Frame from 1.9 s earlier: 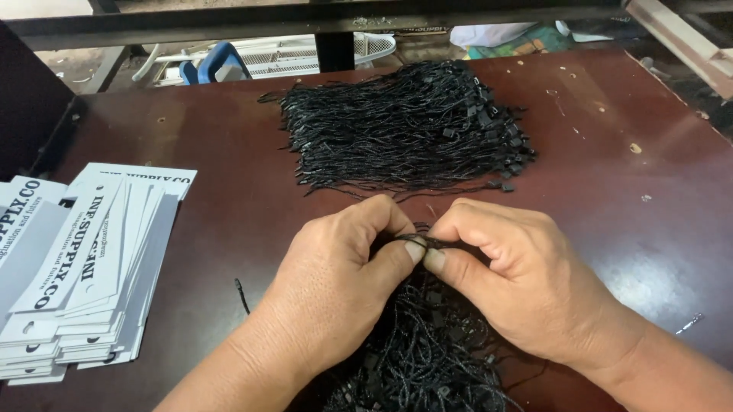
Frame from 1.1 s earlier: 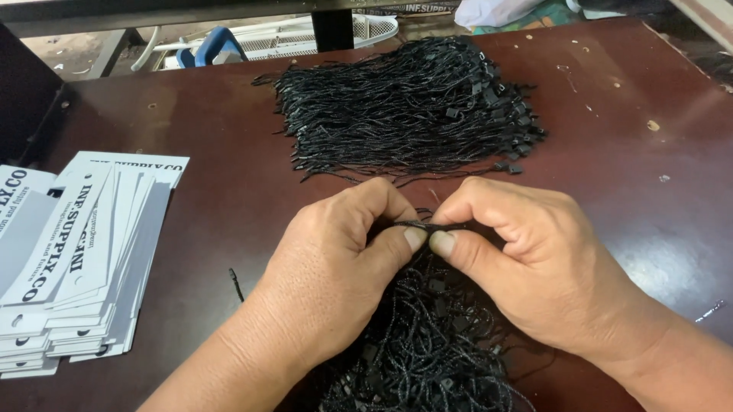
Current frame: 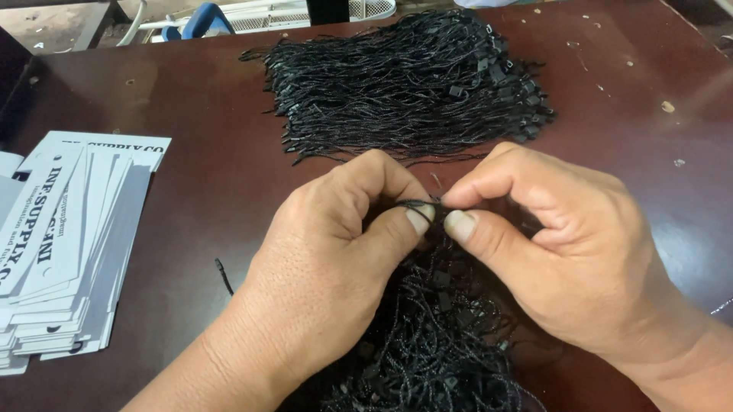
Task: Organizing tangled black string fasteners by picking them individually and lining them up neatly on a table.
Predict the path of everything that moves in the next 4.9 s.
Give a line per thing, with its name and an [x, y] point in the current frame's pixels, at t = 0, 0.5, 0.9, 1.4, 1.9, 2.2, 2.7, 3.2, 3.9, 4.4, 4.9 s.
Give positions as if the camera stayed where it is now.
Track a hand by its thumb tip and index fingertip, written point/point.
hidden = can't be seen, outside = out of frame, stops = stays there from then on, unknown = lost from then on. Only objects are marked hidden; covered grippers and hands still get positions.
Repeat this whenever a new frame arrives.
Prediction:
left hand: [420, 214]/[421, 229] [418, 170]/[383, 242] [426, 224]/[429, 224] [426, 223]/[430, 219] [428, 236]/[432, 228] [421, 222]/[423, 208] [417, 226]/[429, 213] [424, 196]/[431, 223] [447, 229]/[430, 238] [426, 218]/[424, 241] [432, 211]/[414, 259]
right hand: [454, 214]/[452, 208] [443, 222]/[455, 218] [429, 239]/[442, 231] [440, 234]/[444, 233] [444, 233]/[452, 215] [433, 241]/[437, 222] [453, 211]/[437, 206] [451, 215]/[460, 208] [454, 222]/[458, 213] [472, 200]/[479, 198] [438, 224]/[449, 220]

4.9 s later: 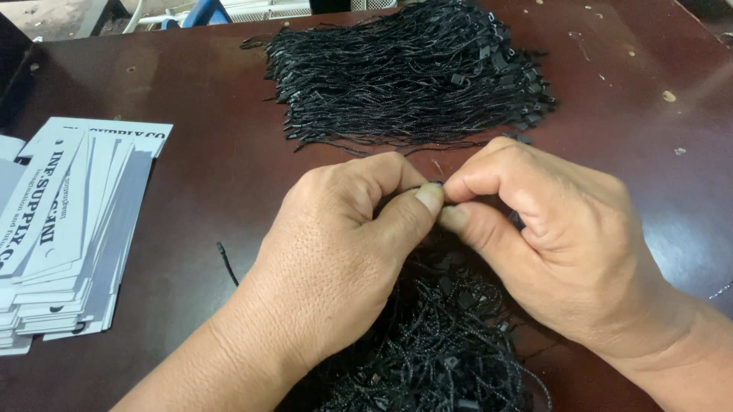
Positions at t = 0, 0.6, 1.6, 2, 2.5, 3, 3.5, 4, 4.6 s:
black string fastener: [442, 192] [443, 189] [454, 196] [467, 181] [459, 191] [456, 190] [486, 156] [484, 159] [444, 177]
left hand: [433, 193]/[414, 240] [432, 205]/[434, 166] [473, 233]/[469, 139] [445, 200]/[438, 236] [466, 217]/[480, 180] [432, 198]/[435, 230] [427, 193]/[429, 221] [431, 199]/[426, 212] [362, 161]/[357, 199]
right hand: [438, 205]/[449, 201] [463, 193]/[462, 192] [456, 200]/[461, 184] [490, 143]/[495, 160] [468, 185]/[474, 168] [474, 170]/[446, 180] [569, 118]/[550, 100] [568, 114]/[570, 98] [526, 147]/[517, 146]

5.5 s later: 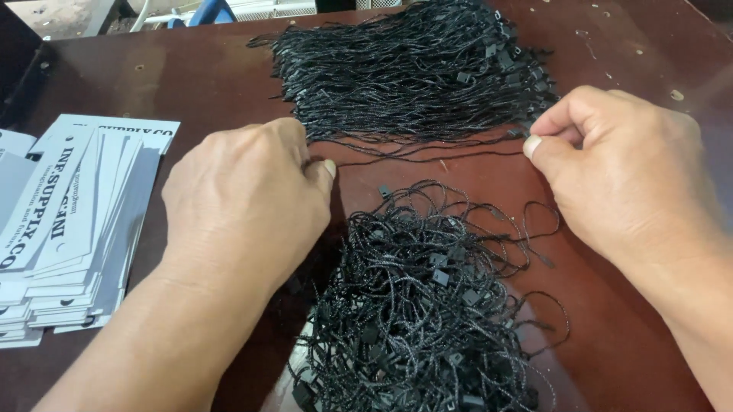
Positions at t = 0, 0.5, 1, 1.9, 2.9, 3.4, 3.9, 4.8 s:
black string fastener: hidden hidden hidden hidden hidden [450, 193] [454, 189] [468, 204]
left hand: [319, 161]/[286, 189] [349, 173]/[378, 166] [407, 164]/[377, 155] [378, 192]/[373, 204] [394, 191]/[385, 195] [437, 188]/[420, 214] [450, 236]/[448, 225] [455, 243]/[429, 235]
right hand: [538, 143]/[538, 145] [542, 156]/[506, 158] [504, 153]/[480, 123] [483, 202]/[478, 202] [478, 202]/[472, 196] [448, 205]/[438, 180] [467, 186]/[472, 194] [474, 206]/[493, 205]

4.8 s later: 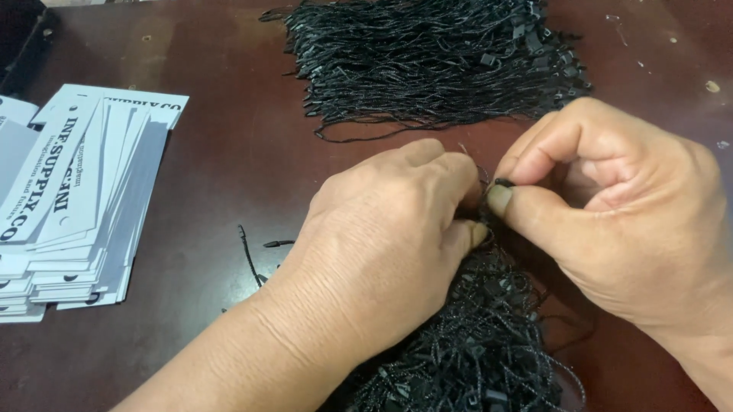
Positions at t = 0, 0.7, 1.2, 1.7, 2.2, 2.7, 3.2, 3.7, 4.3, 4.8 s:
black string fastener: [493, 189] [485, 183] [484, 169] [501, 167] [488, 181] [496, 155] [499, 140] [500, 133] [496, 119] [489, 175]
left hand: [475, 230]/[449, 221] [463, 199]/[453, 199] [443, 194]/[480, 159] [500, 177]/[478, 192] [491, 212]/[485, 189] [482, 173]/[468, 202] [469, 148]/[451, 190] [462, 144]/[441, 182] [444, 144]/[442, 171] [474, 158]/[468, 189]
right hand: [498, 192]/[521, 190] [498, 182]/[537, 184] [496, 177]/[492, 164] [512, 148]/[513, 152] [492, 174]/[502, 176] [515, 149]/[501, 149] [531, 135]/[525, 139] [542, 119]/[537, 129] [548, 109]/[547, 116] [492, 184]/[496, 201]

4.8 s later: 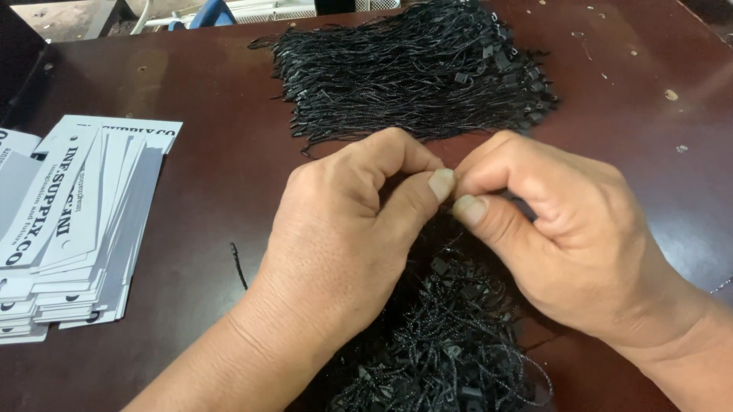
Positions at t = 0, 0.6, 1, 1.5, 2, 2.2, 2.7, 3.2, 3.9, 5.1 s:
black string fastener: [454, 189] [455, 125] [424, 136] [420, 142] [417, 140] [414, 141] hidden hidden hidden hidden
left hand: [441, 174]/[438, 201] [372, 134]/[368, 167] [293, 128]/[294, 154] [305, 142]/[297, 153] [288, 125]/[293, 126] [282, 119]/[290, 123] [408, 212]/[381, 221] [378, 202]/[370, 213] [427, 184]/[425, 209] [411, 177]/[407, 205]
right hand: [456, 197]/[462, 212] [563, 102]/[556, 108] [562, 117]/[553, 124] [526, 128]/[543, 145] [547, 116]/[550, 132] [558, 108]/[551, 108] [462, 213]/[466, 211] [468, 210]/[467, 205] [446, 200]/[456, 189] [466, 197]/[456, 187]

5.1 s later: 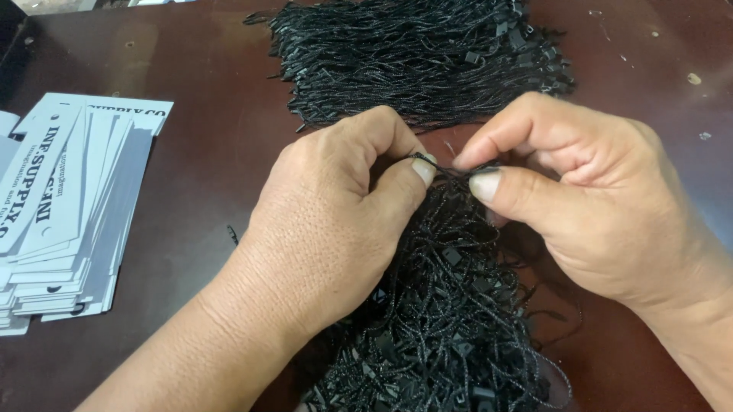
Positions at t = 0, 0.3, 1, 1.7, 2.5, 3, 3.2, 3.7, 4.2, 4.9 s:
black string fastener: [456, 173] [460, 166] [454, 165] [451, 172] [463, 167] [456, 176] [464, 174] [471, 176] [462, 176] [457, 162]
left hand: [420, 161]/[415, 192] [418, 162]/[415, 193] [413, 163]/[410, 188] [416, 162]/[411, 190] [400, 104]/[388, 73] [466, 199]/[469, 167] [460, 191]/[459, 202] [465, 183]/[447, 213] [441, 160]/[413, 202] [420, 150]/[401, 183]
right hand: [476, 184]/[467, 173] [481, 155]/[457, 153] [475, 163]/[453, 143] [461, 175]/[473, 163] [469, 160]/[471, 151] [462, 176]/[476, 155] [463, 176]/[472, 156] [449, 197]/[467, 169] [472, 175]/[488, 165] [476, 137]/[503, 149]

